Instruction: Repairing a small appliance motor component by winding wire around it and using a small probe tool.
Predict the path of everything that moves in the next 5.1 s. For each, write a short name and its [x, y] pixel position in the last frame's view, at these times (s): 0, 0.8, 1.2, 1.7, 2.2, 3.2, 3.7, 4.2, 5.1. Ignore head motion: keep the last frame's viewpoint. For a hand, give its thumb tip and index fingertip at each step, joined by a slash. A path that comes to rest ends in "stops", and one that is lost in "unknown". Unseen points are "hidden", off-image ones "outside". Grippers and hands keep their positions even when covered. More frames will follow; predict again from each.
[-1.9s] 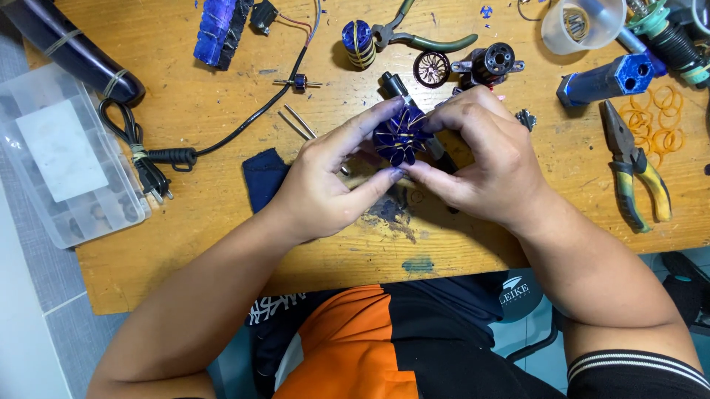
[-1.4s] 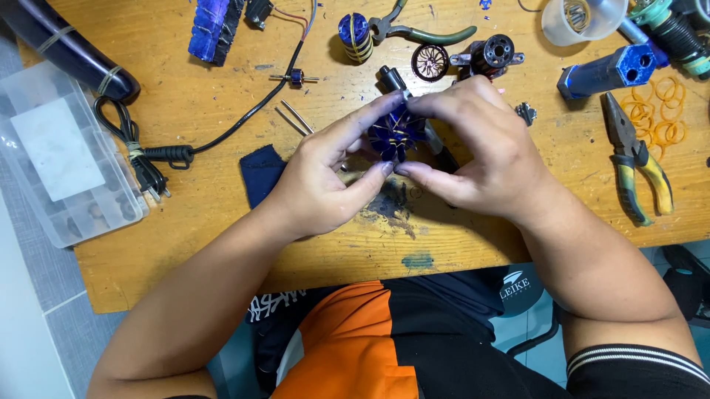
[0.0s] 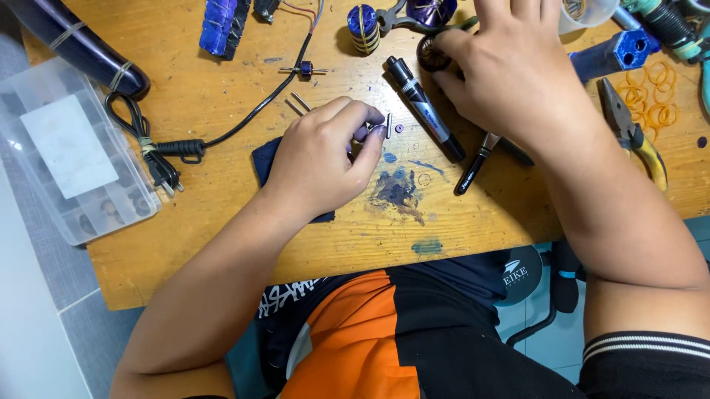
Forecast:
purple and black motor housing: hidden hidden hidden [438, 119] [401, 137] [384, 123] [385, 128] [389, 140] [383, 122]
yellow rubber band: hidden hidden hidden hidden hidden [480, 185] [408, 97] [452, 126] [428, 124]
left hand: [375, 133]/[375, 128] [375, 124]/[381, 111] [374, 124]/[382, 114] [409, 168]/[401, 83] [408, 165]/[398, 110] [399, 141]/[393, 98] [389, 149]/[398, 121] [404, 156]/[407, 125] [400, 145]/[378, 95]
right hand: [437, 62]/[449, 33] [443, 74]/[422, 43] unknown

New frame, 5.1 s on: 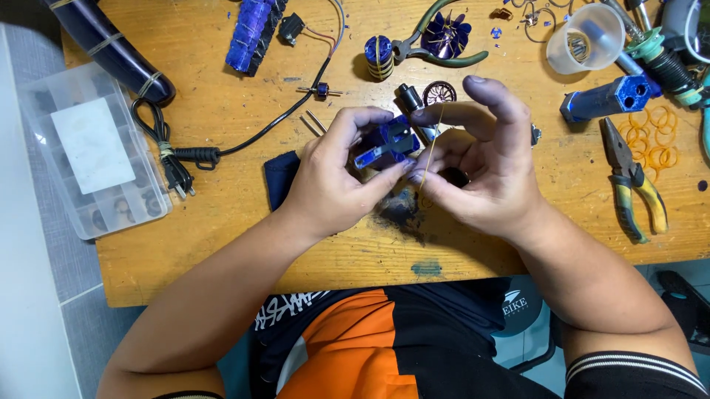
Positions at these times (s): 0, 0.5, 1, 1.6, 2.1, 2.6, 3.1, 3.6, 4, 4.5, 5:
purple and black motor housing: [388, 144] [400, 156] [384, 131] [347, 104] [361, 104] [370, 103] [367, 106] [373, 113] [380, 113] [366, 103] [355, 92]
yellow rubber band: [432, 150] [420, 157] [405, 164] [386, 174] [390, 184] [396, 187] [415, 165] [415, 169] [392, 160] [385, 148] [380, 122]
left hand: [403, 167]/[386, 119] [385, 171]/[406, 125] [402, 157]/[385, 108] [364, 130]/[344, 92] [381, 126]/[371, 84] [385, 127]/[377, 76] [361, 129]/[372, 92] [355, 136]/[378, 100] [381, 137]/[375, 92] [358, 121]/[368, 87] [348, 113]/[356, 70]
right hand: [417, 181]/[468, 91] [419, 171]/[423, 121] [429, 160]/[434, 149] [401, 200]/[388, 171] [418, 168]/[405, 174] [429, 176]/[429, 193] [461, 152]/[465, 176] [454, 160]/[463, 179] [417, 173]/[398, 171] [390, 174]/[410, 148] [421, 160]/[414, 154]

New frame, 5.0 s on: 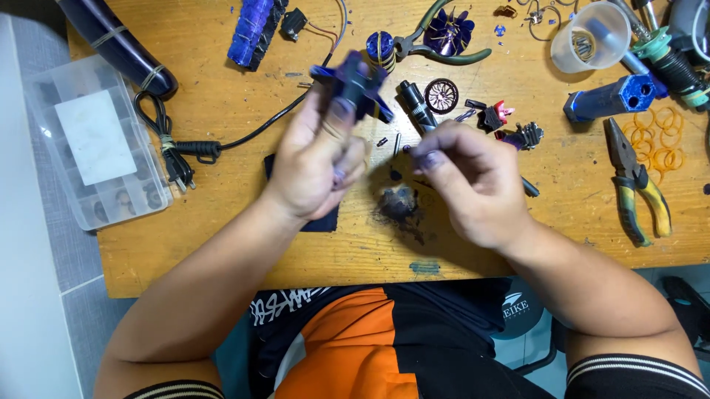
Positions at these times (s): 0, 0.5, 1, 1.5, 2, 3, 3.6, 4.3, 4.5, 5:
purple and black motor housing: [355, 90] [374, 106] [367, 105] [371, 115] [371, 116] [370, 112] [407, 146] [381, 110] [381, 113] [412, 153]
yellow rubber band: [379, 120] [387, 188] [397, 190] [409, 187] [408, 185] [407, 184] [426, 168] [418, 170] [431, 157] [415, 150]
left hand: [348, 110]/[357, 67] [366, 126]/[379, 95] [351, 122]/[377, 91] [349, 139]/[366, 96] [346, 138]/[361, 96] [351, 133]/[374, 86] [402, 168]/[413, 117] [373, 135]/[380, 104] [379, 141]/[381, 98] [400, 184]/[402, 130]
right hand: [420, 159]/[413, 152] [433, 155]/[416, 165] [430, 181]/[431, 193] [458, 169]/[463, 186] [451, 173]/[452, 188] [445, 177]/[453, 190] [467, 151]/[465, 165] [411, 207]/[394, 151] [419, 189]/[414, 130] [406, 190]/[410, 119]

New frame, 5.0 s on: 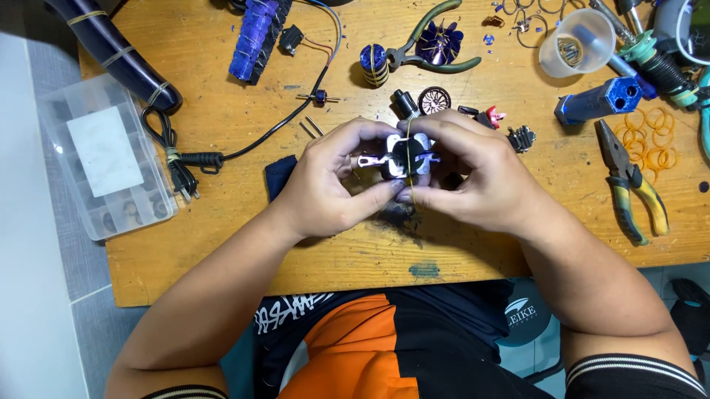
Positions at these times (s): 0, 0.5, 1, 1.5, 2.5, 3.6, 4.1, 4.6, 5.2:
purple and black motor housing: [406, 158] [397, 152] [346, 110] [374, 115] [364, 117] [385, 168] [408, 209] [391, 159] [412, 198]
yellow rubber band: [408, 155] [402, 155] [379, 166] [388, 164] [376, 165] [412, 181] [426, 200] [407, 184] [422, 193]
left hand: [395, 188]/[395, 137] [400, 179]/[402, 133] [353, 124]/[349, 104] [378, 139]/[377, 106] [353, 123]/[370, 131] [361, 162]/[398, 174] [401, 213]/[421, 194] [374, 165]/[404, 155] [404, 199]/[426, 181]
right hand: [402, 194]/[403, 126] [408, 173]/[409, 145] [392, 194]/[388, 212] [416, 175]/[413, 191] [394, 195]/[396, 210] [431, 161]/[444, 178] [440, 181]/[468, 191] [428, 157]/[440, 168] [438, 159]/[448, 171]

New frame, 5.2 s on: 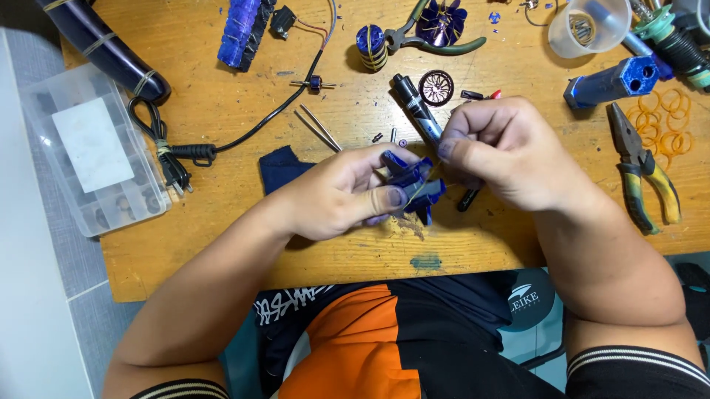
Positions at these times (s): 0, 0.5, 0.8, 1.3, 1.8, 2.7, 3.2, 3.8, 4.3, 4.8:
purple and black motor housing: [413, 190] [387, 129] [393, 131] [400, 134] [415, 131] [419, 119] [399, 136] [376, 114] [371, 137] [405, 185]
yellow rubber band: [423, 184] [404, 145] [402, 147] [410, 147] [429, 148] [428, 151] [407, 136] [388, 140] [398, 178] [429, 168]
left hand: [404, 191]/[427, 172] [396, 153]/[382, 117] [397, 157]/[382, 121] [401, 162]/[390, 122] [385, 153]/[385, 156] [399, 176]/[380, 142] [403, 165]/[390, 160] [378, 142]/[377, 169] [351, 143]/[388, 163] [383, 195]/[413, 201]
right hand: [440, 148]/[450, 160] [414, 165]/[414, 162] [405, 168]/[413, 162] [416, 156]/[432, 163] [436, 152]/[449, 155] [438, 136]/[458, 147] [421, 159]/[436, 159] [402, 175]/[405, 171] [426, 145]/[431, 128] [453, 134]/[461, 95]

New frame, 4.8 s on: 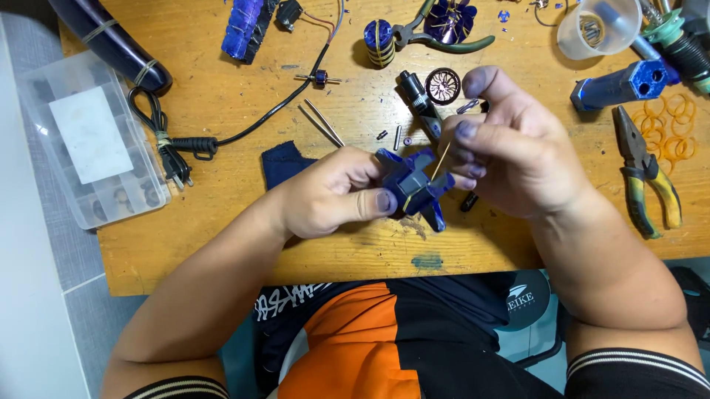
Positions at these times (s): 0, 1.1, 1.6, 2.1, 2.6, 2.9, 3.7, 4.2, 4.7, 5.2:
purple and black motor housing: [412, 185] [396, 118] [362, 94] [369, 117] [407, 184] [407, 184] [408, 150] [417, 154] [414, 150] [406, 134]
yellow rubber band: [436, 168] [415, 135] [372, 117] [398, 149] [424, 179] [417, 192] [440, 139] [441, 146] [444, 144] [428, 150]
left hand: [390, 195]/[418, 201] [402, 147]/[385, 137] [351, 112]/[349, 142] [344, 125]/[395, 132] [389, 200]/[409, 200] [403, 204]/[393, 194] [407, 174]/[388, 157] [419, 175]/[395, 154] [417, 175]/[392, 155] [413, 163]/[388, 158]
right hand: [462, 134]/[471, 96] [438, 173]/[458, 169] [410, 164]/[416, 150] [448, 157]/[449, 141] [472, 144]/[473, 80] [483, 170]/[490, 90] [460, 165]/[494, 155] [452, 154]/[492, 173] [456, 164]/[520, 173] [433, 182]/[453, 175]

